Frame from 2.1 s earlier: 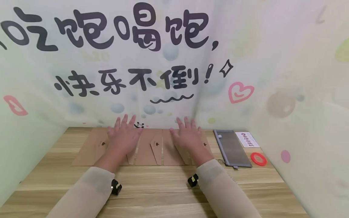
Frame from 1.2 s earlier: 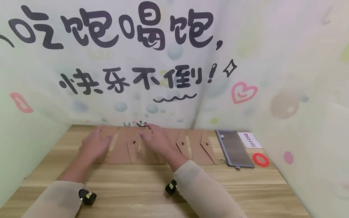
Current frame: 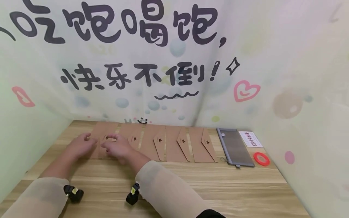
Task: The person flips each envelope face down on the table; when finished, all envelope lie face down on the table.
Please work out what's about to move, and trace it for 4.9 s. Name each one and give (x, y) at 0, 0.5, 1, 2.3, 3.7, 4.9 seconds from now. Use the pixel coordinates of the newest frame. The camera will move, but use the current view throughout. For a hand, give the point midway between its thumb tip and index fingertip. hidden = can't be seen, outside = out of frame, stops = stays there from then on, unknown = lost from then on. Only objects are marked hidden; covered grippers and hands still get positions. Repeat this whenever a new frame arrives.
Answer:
brown paper envelope: (100, 140) (103, 138) (107, 134) (103, 135) (98, 141) (98, 141)
left hand: (92, 135) (97, 137) (108, 134) (94, 128) (114, 128) (124, 132)
right hand: (103, 140) (106, 140) (106, 137) (100, 142) (124, 132) (141, 135)

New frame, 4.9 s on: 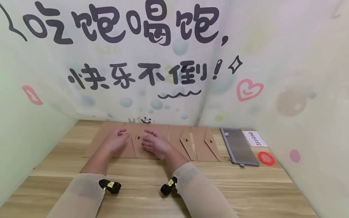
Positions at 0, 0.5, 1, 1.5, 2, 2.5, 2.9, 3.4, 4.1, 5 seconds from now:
brown paper envelope: (129, 140) (132, 139) (135, 136) (138, 135) (136, 135) (132, 134) (131, 138) stops
left hand: (128, 131) (131, 131) (137, 130) (141, 129) (136, 126) (126, 126) (121, 131) (125, 134) (130, 130) (151, 130)
right hand: (144, 133) (146, 132) (142, 132) (140, 131) (137, 134) (136, 136) (137, 136) (135, 136) (144, 128) (171, 131)

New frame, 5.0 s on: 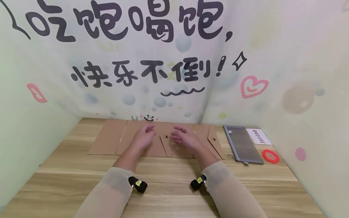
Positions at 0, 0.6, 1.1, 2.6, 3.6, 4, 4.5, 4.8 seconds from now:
brown paper envelope: (159, 139) (159, 139) (161, 138) (164, 135) (162, 135) (160, 138) stops
left hand: (154, 128) (153, 131) (156, 132) (166, 129) (157, 126) (150, 130) stops
right hand: (174, 129) (172, 131) (174, 130) (166, 128) (168, 132) (170, 132) stops

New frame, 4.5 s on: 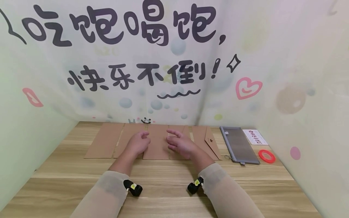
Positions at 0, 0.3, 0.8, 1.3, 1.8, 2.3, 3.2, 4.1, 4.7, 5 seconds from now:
brown paper envelope: (181, 142) (181, 142) (181, 142) (181, 142) (181, 142) (181, 143) (184, 141) stops
left hand: (148, 135) (149, 133) (168, 132) (176, 133) (175, 136) (175, 136) (178, 138) (190, 136) (182, 133) (176, 135)
right hand: (167, 134) (168, 132) (186, 129) (197, 131) (195, 135) (195, 135) (196, 133) (189, 133) (189, 136) (191, 136)

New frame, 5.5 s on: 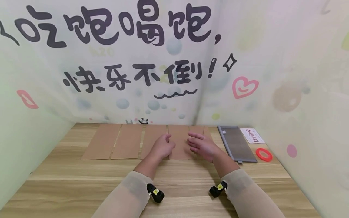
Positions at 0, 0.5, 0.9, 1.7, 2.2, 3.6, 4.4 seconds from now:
left hand: (172, 138) (175, 138) (190, 139) (200, 144) (201, 144) (211, 140) (203, 140)
right hand: (188, 136) (194, 132) (209, 131) (215, 134) (217, 135) (207, 133) (209, 136)

